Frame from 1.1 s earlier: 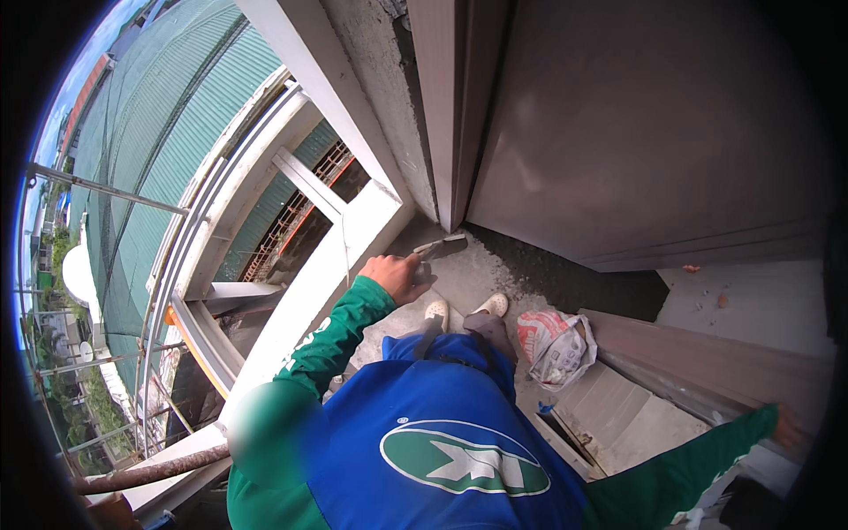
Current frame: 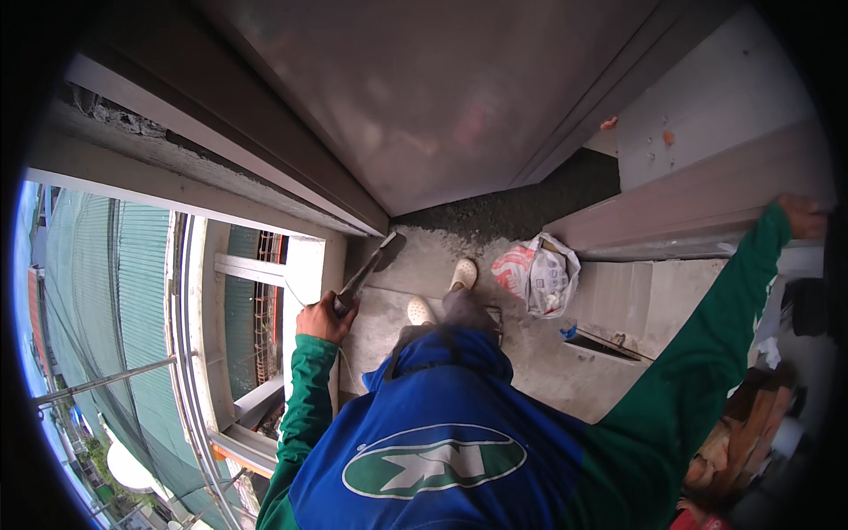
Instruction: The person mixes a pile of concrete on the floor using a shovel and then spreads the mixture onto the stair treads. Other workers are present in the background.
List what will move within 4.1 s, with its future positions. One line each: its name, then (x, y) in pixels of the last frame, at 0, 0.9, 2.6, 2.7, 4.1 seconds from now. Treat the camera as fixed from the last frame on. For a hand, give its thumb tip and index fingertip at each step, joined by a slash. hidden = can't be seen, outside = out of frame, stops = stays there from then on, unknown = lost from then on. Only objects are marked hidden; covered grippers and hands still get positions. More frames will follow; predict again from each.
metal shovel with D-shaped handle: (366, 270) (371, 262) (393, 274) (395, 273) (414, 283)
left hand: (357, 304)/(334, 306) (352, 288)/(328, 289) (364, 278)/(337, 271) (367, 277)/(339, 269) (391, 257)/(387, 249)

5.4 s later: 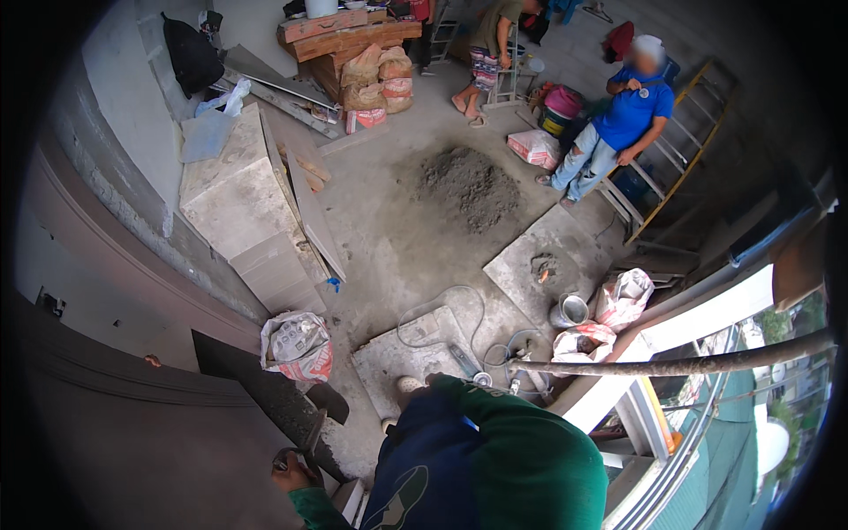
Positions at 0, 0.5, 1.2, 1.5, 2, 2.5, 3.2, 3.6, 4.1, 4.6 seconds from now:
metal shovel with D-shaped handle: (315, 429) (320, 413) (314, 411) (305, 410) (298, 413) (297, 416) (294, 420) (306, 386) (293, 420) (294, 411)
left hand: (292, 456)/(289, 457) (288, 435)/(290, 439) (272, 435)/(275, 440) (263, 433)/(266, 438) (256, 428)/(258, 431) (256, 429)/(258, 434) (270, 452)/(274, 455) (264, 445)/(267, 449) (246, 432)/(248, 437) (236, 420)/(239, 424)
right hand: (419, 392)/(426, 382) (427, 382)/(431, 368) (429, 369)/(429, 363) (422, 378)/(425, 371) (335, 288)/(336, 282) (537, 403)/outside (332, 495)/outside (252, 451)/(221, 505) (300, 339)/(298, 334) (512, 312)/(532, 307)

